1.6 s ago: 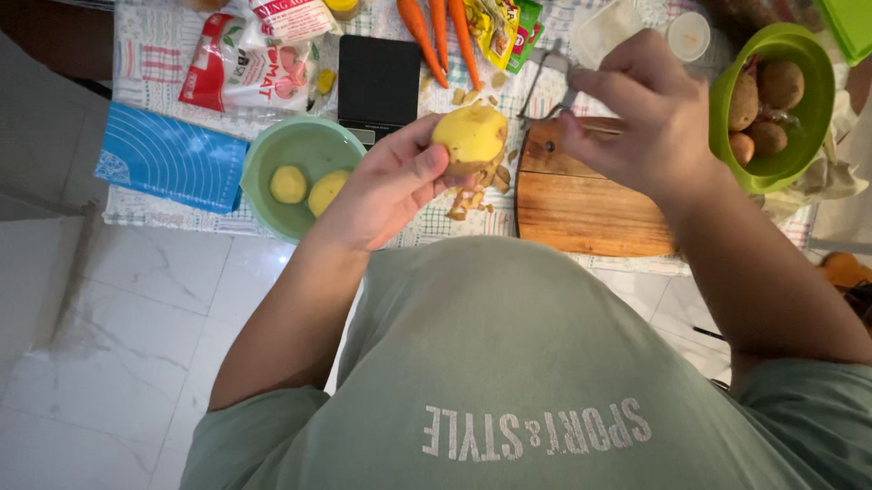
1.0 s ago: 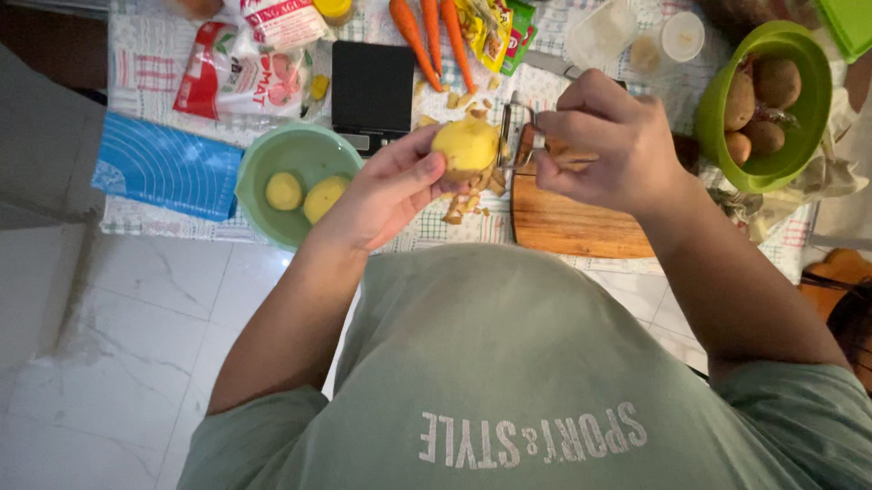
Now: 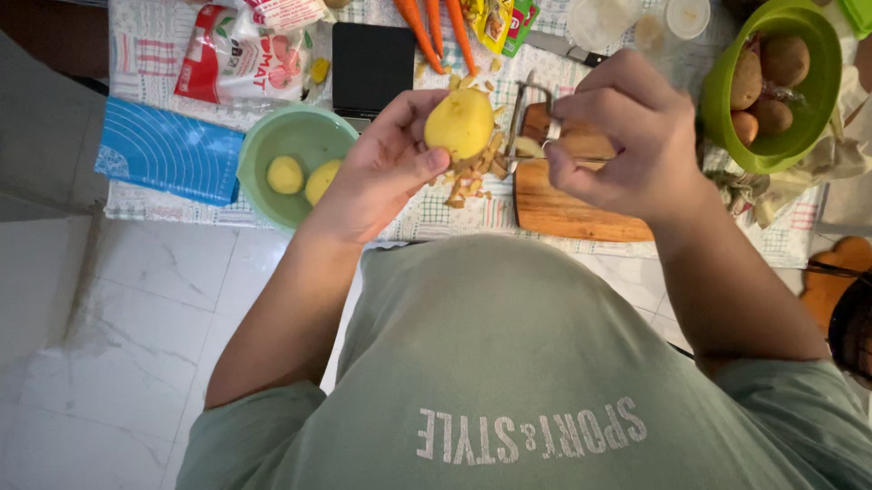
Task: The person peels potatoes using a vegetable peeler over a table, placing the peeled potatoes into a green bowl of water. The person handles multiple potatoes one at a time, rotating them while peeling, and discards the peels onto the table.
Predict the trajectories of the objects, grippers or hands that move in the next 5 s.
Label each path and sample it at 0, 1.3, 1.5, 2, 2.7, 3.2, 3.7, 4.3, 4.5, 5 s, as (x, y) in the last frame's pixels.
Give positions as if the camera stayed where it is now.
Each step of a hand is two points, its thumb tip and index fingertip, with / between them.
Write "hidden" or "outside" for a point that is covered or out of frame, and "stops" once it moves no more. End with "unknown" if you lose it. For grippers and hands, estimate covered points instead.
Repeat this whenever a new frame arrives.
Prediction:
partly peeled potato: (459, 124) (437, 122) (412, 103) (432, 130) (426, 127) (397, 103) (422, 121) (409, 111) (416, 131) (449, 163)
metal vegetable peeler: (535, 121) (527, 117) (549, 99) (479, 132) (495, 115) (495, 124) (476, 128) (497, 109) (517, 111) (520, 154)
left hand: (442, 158)/(453, 99) (402, 138)/(438, 102) (376, 116)/(418, 88) (420, 136)/(418, 99) (406, 114)/(412, 92) (376, 98)/(380, 72) (428, 122)/(410, 96) (424, 114)/(401, 65) (447, 128)/(448, 101) (473, 162)/(490, 150)
right hand: (556, 145)/(566, 109) (545, 142)/(558, 112) (564, 125)/(580, 102) (502, 160)/(513, 128) (516, 141)/(527, 118) (510, 156)/(522, 128) (493, 156)/(499, 127) (508, 134)/(527, 113) (520, 140)/(540, 116) (511, 169)/(529, 106)

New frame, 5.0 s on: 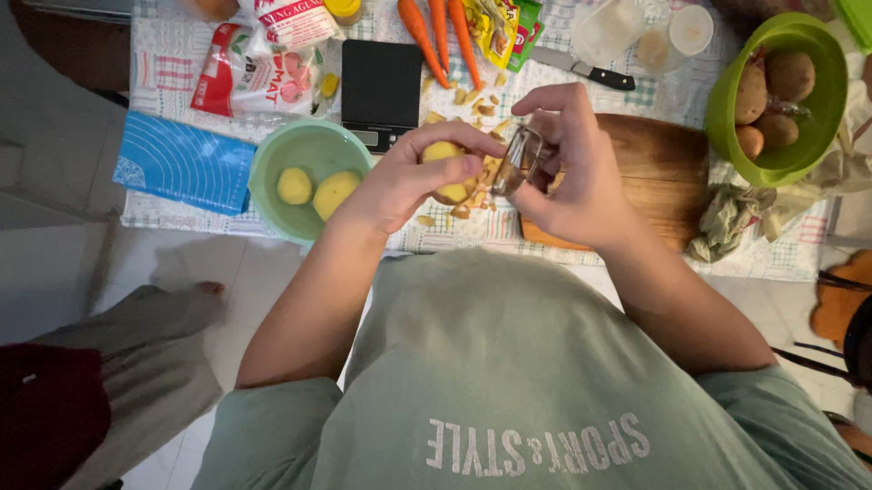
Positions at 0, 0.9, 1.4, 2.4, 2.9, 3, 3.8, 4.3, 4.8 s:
partly peeled potato: (448, 170) (455, 161) (446, 140) (429, 106) (448, 120) (465, 109) (522, 129) (518, 141) (471, 101)
metal vegetable peeler: (519, 161) (563, 111) (523, 147) (492, 145) (518, 148) (526, 137) (575, 130) (570, 141) (573, 139)
left hand: (473, 169)/(489, 157) (477, 149)/(482, 149) (438, 116)/(447, 118) (402, 84)/(410, 76) (420, 91)/(439, 80) (436, 97)/(457, 75) (511, 148)/(516, 101) (489, 148)/(518, 116) (455, 122)/(463, 82)
right hand: (511, 176)/(528, 113) (546, 134)/(561, 115) (523, 148)/(498, 146) (500, 169)/(515, 166) (525, 176)/(532, 169) (531, 168)/(538, 161) (583, 160)/(591, 136) (579, 174)/(586, 151) (580, 169)/(587, 152)

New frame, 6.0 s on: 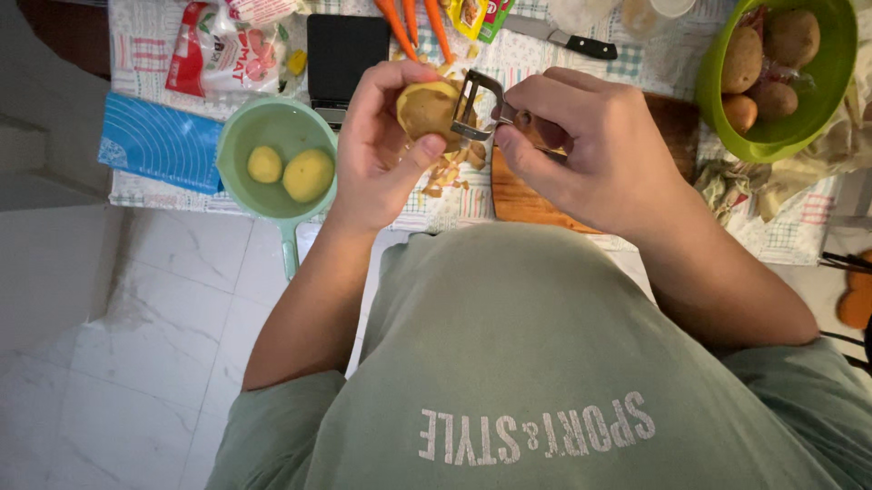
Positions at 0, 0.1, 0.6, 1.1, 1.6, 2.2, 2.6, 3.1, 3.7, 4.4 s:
partly peeled potato: (431, 113) (427, 108) (381, 56) (448, 103) (454, 89) (446, 60) (416, 40) (435, 65) (444, 90) (425, 115)
metal vegetable peeler: (484, 108) (484, 106) (488, 129) (491, 99) (503, 86) (513, 75) (483, 103) (479, 99) (496, 96) (493, 109)
left hand: (441, 139)/(422, 86) (434, 132)/(418, 80) (362, 79)/(360, 31) (447, 116)/(448, 75) (445, 86)/(452, 60) (421, 58)/(429, 30) (382, 33)/(406, 8) (402, 54)/(421, 34) (425, 72)/(441, 69) (416, 90)/(425, 91)
right hand: (506, 139)/(513, 117) (506, 139)/(511, 115) (503, 155)/(506, 145) (505, 127)/(513, 108) (511, 117)/(522, 103) (519, 103)/(535, 91) (496, 126)/(504, 112) (492, 124)/(502, 108) (513, 117)/(534, 94) (493, 121)/(506, 122)

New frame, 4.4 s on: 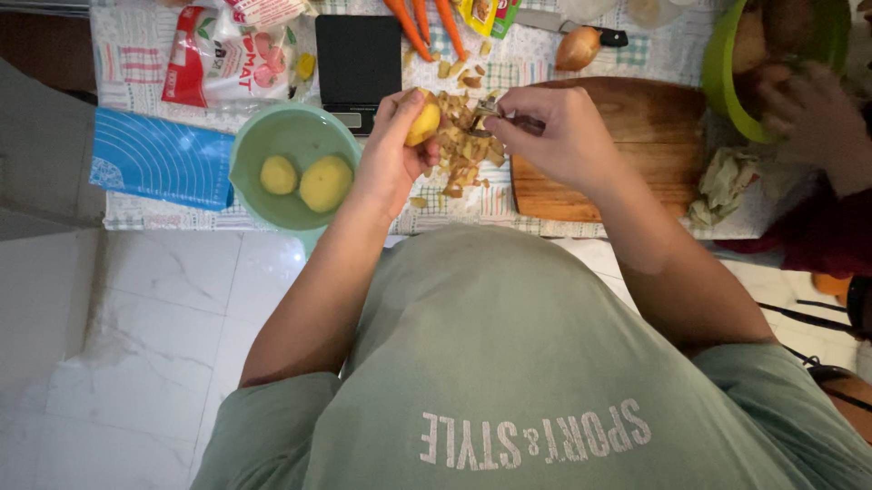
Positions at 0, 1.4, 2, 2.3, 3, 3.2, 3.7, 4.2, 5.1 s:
partly peeled potato: (421, 118) (415, 116) (417, 126) (422, 124) (442, 134) (415, 123) (437, 132) (426, 115) (420, 108)
metal vegetable peeler: (489, 113) (485, 129) (469, 142) (475, 125) (477, 131) (504, 111) (458, 132) (483, 121) (488, 114)
left hand: (412, 94)/(421, 94) (424, 102)/(420, 99) (438, 129)/(423, 108) (412, 103)/(423, 106) (434, 113)/(456, 124) (387, 97)/(412, 101) (429, 100)/(433, 100) (408, 89)/(428, 98) (385, 87)/(417, 100)
right hand: (489, 125)/(502, 125) (483, 152)/(488, 137) (469, 156)/(471, 150) (477, 131)/(490, 128) (483, 135)/(499, 133) (510, 108)/(529, 120) (467, 133)/(481, 129) (493, 118)/(510, 129) (502, 115)/(515, 117)

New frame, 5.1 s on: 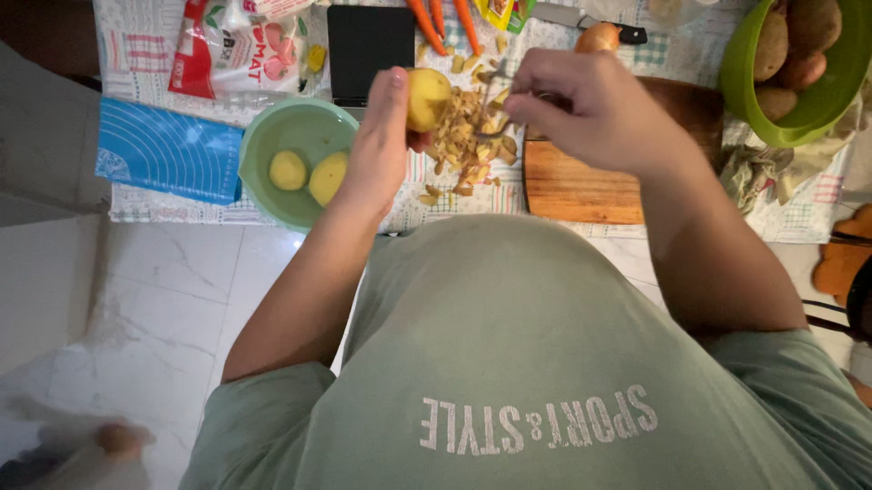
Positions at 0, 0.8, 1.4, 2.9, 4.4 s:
partly peeled potato: (426, 101) (435, 103) (440, 95) (427, 100) (447, 134)
metal vegetable peeler: (496, 106) (468, 113) (474, 101) (511, 99) (468, 128)
left hand: (392, 78)/(423, 92) (406, 81)/(435, 98) (415, 74)/(437, 86) (407, 85)/(429, 76) (433, 101)/(444, 105)
right hand: (510, 107)/(523, 110) (480, 120)/(494, 114) (481, 105)/(500, 99) (516, 86)/(542, 111) (483, 132)/(505, 120)

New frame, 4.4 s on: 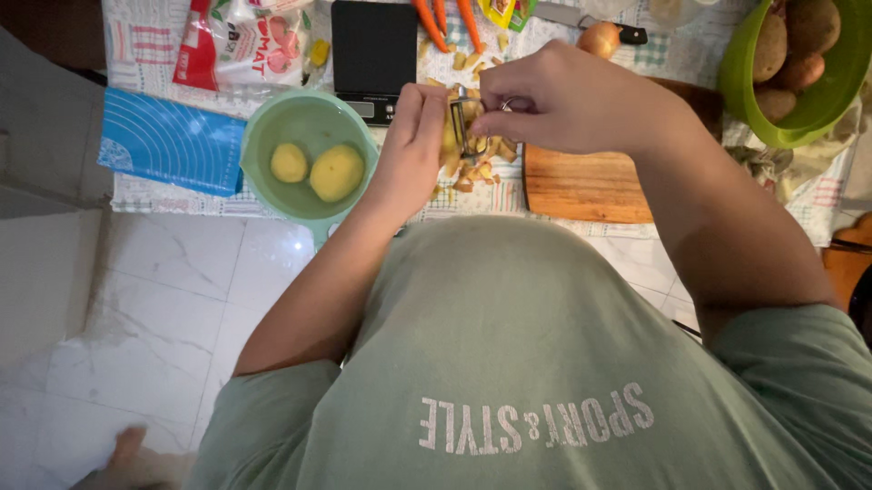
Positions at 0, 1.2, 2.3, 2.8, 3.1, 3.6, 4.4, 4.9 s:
partly peeled potato: (448, 131) (441, 114) (434, 118) (429, 116) (446, 115) (428, 104) (444, 121) (425, 110)
metal vegetable peeler: (470, 125) (485, 118) (496, 94) (497, 96) (461, 109) (473, 106) (472, 116) (469, 98)
left hand: (434, 97)/(446, 102) (411, 81)/(447, 87) (400, 77)/(439, 95) (398, 77)/(436, 92) (416, 82)/(441, 97) (390, 70)/(431, 75) (416, 84)/(450, 100) (384, 73)/(425, 89)
right hand: (485, 130)/(507, 118) (491, 135)/(518, 119) (508, 111)/(534, 99) (501, 109)/(532, 99) (474, 127)/(500, 112) (482, 123)/(507, 109) (489, 133)/(510, 114) (490, 122)/(511, 99)

